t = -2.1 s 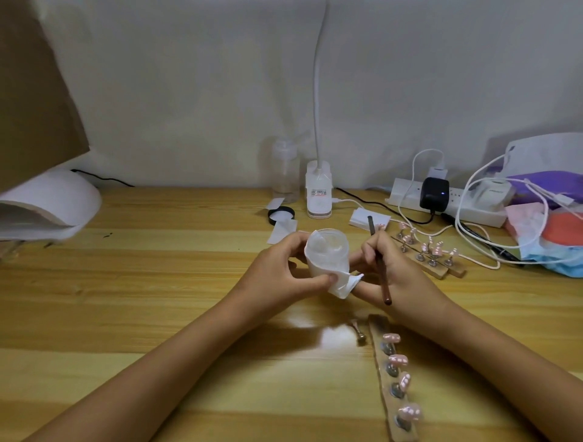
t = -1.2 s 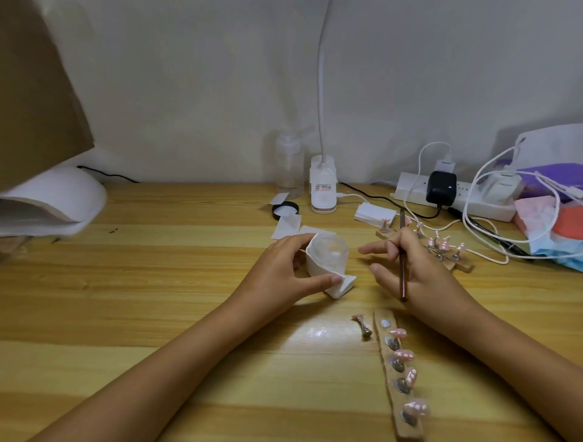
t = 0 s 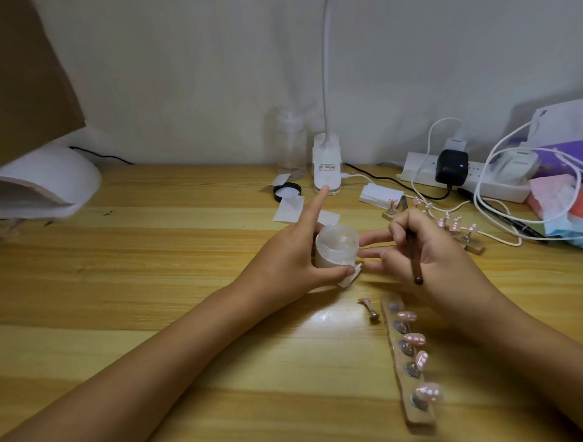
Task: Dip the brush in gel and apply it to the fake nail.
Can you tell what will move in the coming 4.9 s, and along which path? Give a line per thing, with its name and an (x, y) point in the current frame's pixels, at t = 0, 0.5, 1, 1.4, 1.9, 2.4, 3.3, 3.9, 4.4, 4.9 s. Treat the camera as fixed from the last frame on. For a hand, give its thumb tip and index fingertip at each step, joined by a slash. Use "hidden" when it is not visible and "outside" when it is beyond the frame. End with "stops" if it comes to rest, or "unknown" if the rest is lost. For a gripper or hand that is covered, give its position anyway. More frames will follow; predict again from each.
brown-handled nail brush: (413, 248) (443, 230) (442, 230) (445, 233) (472, 225) (460, 226) (486, 177) (472, 231) (459, 240) (454, 241)
small pink fake nail on metal stand: (369, 309) (369, 309) (369, 309) (369, 309) (369, 312) (374, 299) (384, 273) (382, 289) (381, 291) (377, 288)
left hand: (355, 270)/(328, 181) (362, 273)/(324, 183) (365, 270)/(322, 187) (363, 280)/(304, 181) (370, 302)/(356, 296) (372, 323)/(357, 321) (397, 286)/(393, 274) (377, 301)/(386, 295) stops
right hand: (378, 250)/(393, 246) (409, 231)/(415, 226) (410, 234)/(408, 229) (411, 235)/(406, 229) (466, 198)/(436, 199) (437, 210)/(427, 203) (475, 171)/(452, 170) (450, 232)/(447, 233) (443, 245)/(436, 247) (432, 240)/(430, 247)

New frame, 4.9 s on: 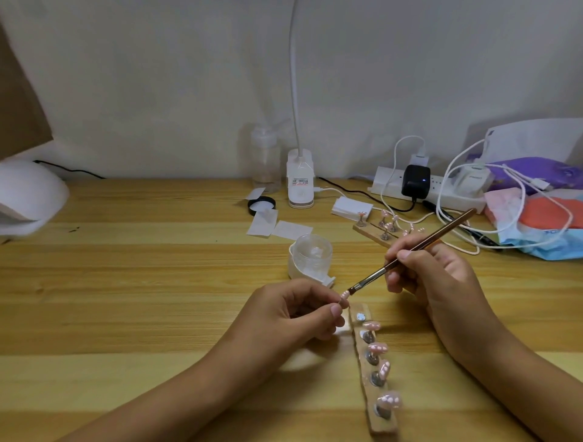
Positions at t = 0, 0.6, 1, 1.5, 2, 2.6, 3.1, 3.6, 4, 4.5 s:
small pink fake nail on metal stand: (344, 299) (337, 293) (335, 292) (343, 302) (339, 293) (341, 297) (341, 303) (340, 307) (339, 307) (333, 285)
left hand: (339, 311)/(350, 307) (336, 304)/(332, 304) (336, 303)/(332, 303) (342, 310)/(341, 308) (336, 303)/(338, 305) (337, 302)/(343, 303) (338, 305)/(344, 311) (335, 307)/(343, 313) (335, 305)/(344, 311) (326, 290)/(333, 292)
right hand: (394, 251)/(389, 258) (402, 255)/(393, 257) (397, 256)/(380, 252) (397, 255)/(390, 259) (405, 251)/(395, 254) (401, 251)/(395, 244) (390, 263)/(386, 264) (382, 267)/(383, 267) (380, 264)/(383, 265) (396, 256)/(389, 255)

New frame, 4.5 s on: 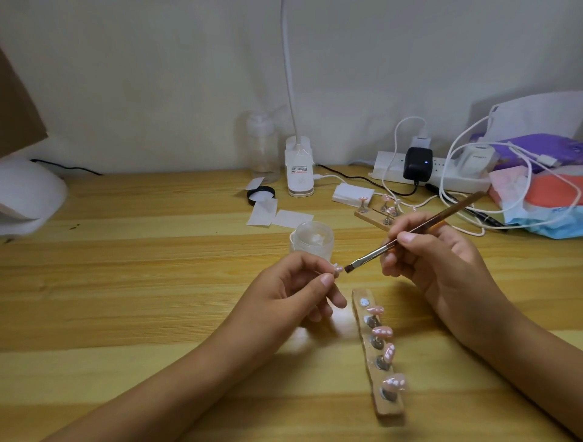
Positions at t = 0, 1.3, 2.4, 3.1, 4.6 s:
translucent gel jar wrapped in white tissue: (312, 241) (312, 241) (312, 241) (312, 241) (328, 250)
brown-handled nail brush: (414, 231) (418, 229) (411, 221) (404, 219) (400, 239)
small pink fake nail on metal stand: (335, 271) (338, 278) (370, 300) stops
pink dotted fake nail on metal stand: (373, 316) (373, 316) (373, 316) (375, 319) (291, 244)
left hand: (328, 277)/(336, 278) (332, 287)/(343, 281) (371, 301)/(370, 299) (384, 332)/(377, 316) (304, 243)/(313, 245)
right hand: (399, 239)/(391, 238) (404, 234)/(403, 234) (406, 221)/(395, 217) (405, 222)/(391, 211) (385, 239)/(366, 235)

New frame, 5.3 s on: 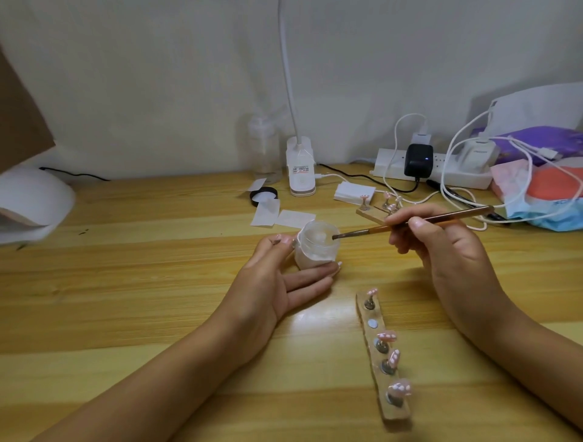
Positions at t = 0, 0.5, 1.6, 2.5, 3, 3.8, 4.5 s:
brown-handled nail brush: (413, 223) (427, 215) (417, 231) (411, 231) (408, 242) (420, 215) (416, 232)
pink dotted fake nail on metal stand: (277, 241) (277, 237) (341, 267) (340, 271) (335, 268) (341, 271) (347, 273)
left hand: (294, 237)/(304, 242) (283, 231)/(292, 235) (352, 284)/(346, 278) (347, 283)/(353, 275) (347, 283)/(345, 280) (358, 283)/(355, 278) (351, 283)/(356, 281)
right hand: (408, 222)/(387, 225) (422, 210)/(404, 212) (412, 224)/(405, 231) (404, 218)/(402, 228) (402, 232)/(398, 241) (400, 223)/(394, 209) (407, 234)/(402, 235)

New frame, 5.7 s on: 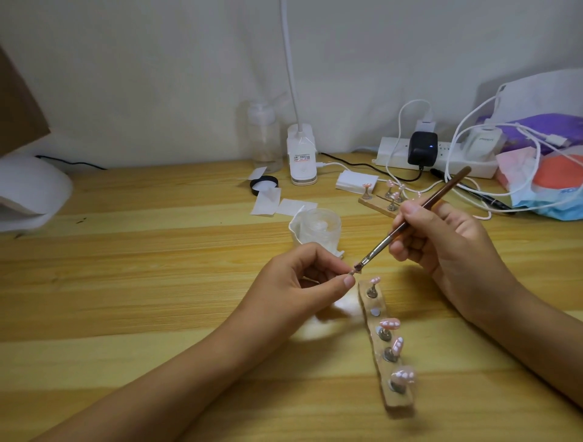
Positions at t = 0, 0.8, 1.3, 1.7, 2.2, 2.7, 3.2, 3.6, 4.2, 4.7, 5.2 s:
brown-handled nail brush: (413, 219) (416, 217) (409, 219) (410, 221) (416, 217) (420, 212) (413, 216) (425, 206) stops
pink dotted fake nail on metal stand: (353, 272) (355, 268) (351, 266) (353, 270) (358, 271) (352, 267) (347, 264) (346, 261) (378, 301) stops
pink dotted fake nail on metal stand: (387, 329) (387, 329) (387, 329) (387, 329) (387, 329) (387, 329) (387, 329) (387, 329) (387, 329) (390, 329) (342, 253)
left hand: (354, 282)/(355, 280) (359, 280)/(355, 279) (355, 280)/(355, 277) (358, 280)/(357, 280) (354, 282)/(353, 284) (360, 285)/(357, 281) (349, 280)/(350, 277) (354, 276)/(346, 267) (375, 306)/(373, 301) (383, 331)/(389, 319) (342, 264)/(358, 265)
right hand: (408, 207)/(395, 222) (402, 198)/(400, 217) (401, 209)/(391, 223) (403, 210)/(393, 223) (402, 204)/(398, 219) (410, 200)/(401, 213) (400, 203)/(397, 217) (416, 193)/(406, 205) stops

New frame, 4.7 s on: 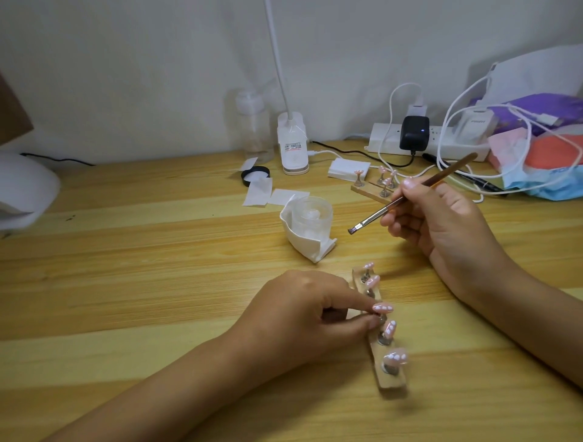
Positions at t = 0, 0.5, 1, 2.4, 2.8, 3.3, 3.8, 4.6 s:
translucent gel jar wrapped in white tissue: (308, 226) (308, 226) (307, 222) (303, 227) (305, 225) (306, 228) (303, 231) (297, 218)
brown-handled nail brush: (413, 193) (414, 192) (416, 190) (379, 195) (384, 198) (383, 204) (371, 212) (370, 213)
pink dotted fake nail on metal stand: (382, 313) (331, 239) (270, 212) (268, 207) (271, 209) (271, 206) (264, 207) (262, 205)
left hand: (376, 315)/(382, 304) (332, 250)/(348, 250) (269, 209)/(282, 206) (266, 201)/(278, 203) (273, 200)/(284, 207) (274, 205)/(283, 207) (267, 206)/(280, 206) (278, 207)/(285, 224)
right hand: (401, 179)/(394, 194) (403, 178)/(393, 193) (410, 178)/(396, 189) (366, 201)/(350, 191) (372, 199)/(353, 201) (369, 205)/(351, 212) (353, 223)/(337, 222) (346, 243)/(349, 224)

